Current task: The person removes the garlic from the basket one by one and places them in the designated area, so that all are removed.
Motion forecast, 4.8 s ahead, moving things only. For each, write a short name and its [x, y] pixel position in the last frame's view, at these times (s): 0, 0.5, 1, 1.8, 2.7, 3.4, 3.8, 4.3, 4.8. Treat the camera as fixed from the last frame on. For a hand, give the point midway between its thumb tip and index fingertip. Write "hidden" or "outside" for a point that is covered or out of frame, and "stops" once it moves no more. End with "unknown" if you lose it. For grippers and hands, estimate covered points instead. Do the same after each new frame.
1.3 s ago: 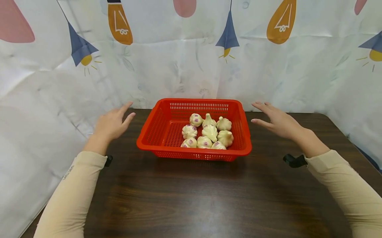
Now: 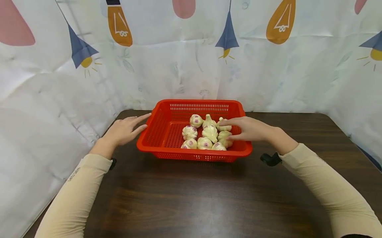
white garlic bulb: [225, 138] [225, 138] [225, 138] [224, 138] [227, 131] [235, 121] [242, 117] [258, 109] [268, 111]
right hand: [218, 133] [217, 138] [218, 140] [216, 141] [219, 133] [227, 122] [236, 116] [253, 108] [264, 109]

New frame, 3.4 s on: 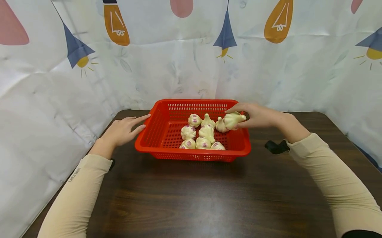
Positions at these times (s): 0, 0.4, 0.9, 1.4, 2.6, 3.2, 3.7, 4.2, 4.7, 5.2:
white garlic bulb: [233, 120] [241, 116] [256, 108] [266, 110] [285, 120] [289, 124] stops
right hand: [225, 122] [234, 116] [252, 107] [262, 109] [282, 115] [289, 119] [290, 120] [289, 121] [287, 123] [291, 123]

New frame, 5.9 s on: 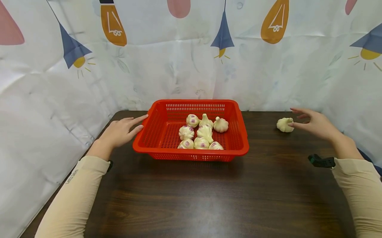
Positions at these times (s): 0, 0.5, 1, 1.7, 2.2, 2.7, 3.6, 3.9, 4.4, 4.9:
right hand: [286, 115] [270, 113] [247, 111] [223, 117] [216, 119] [212, 119] [213, 126] stops

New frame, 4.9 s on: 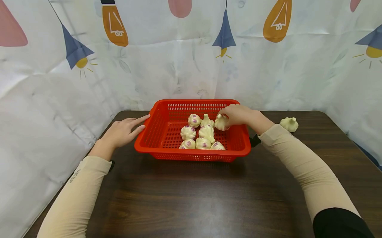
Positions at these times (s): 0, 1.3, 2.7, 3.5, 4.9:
white garlic bulb: [222, 122] [227, 118] [253, 111] [283, 107] [311, 119]
right hand: [215, 124] [221, 120] [250, 113] [280, 107] [310, 119]

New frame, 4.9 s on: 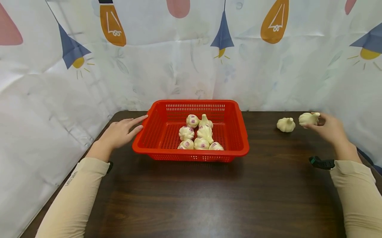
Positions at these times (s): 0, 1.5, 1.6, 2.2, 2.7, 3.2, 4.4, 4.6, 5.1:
right hand: [307, 119] [305, 121] [305, 121] [309, 122] [310, 114] [299, 108] [243, 122] [232, 127] [214, 138]

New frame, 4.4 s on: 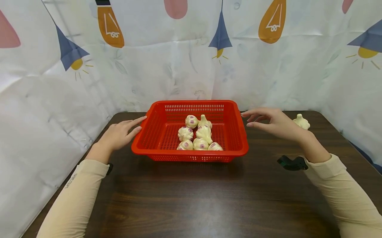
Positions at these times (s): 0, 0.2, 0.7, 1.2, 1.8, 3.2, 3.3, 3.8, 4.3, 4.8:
purple-streaked garlic bulb: [215, 147] [215, 147] [215, 147] [215, 147] [215, 147] [222, 138] [223, 138] [224, 131] [233, 122] [246, 118]
right hand: [241, 122] [231, 127] [213, 138] [209, 145] [209, 151] [218, 139] [219, 139] [222, 134] [233, 125] [245, 121]

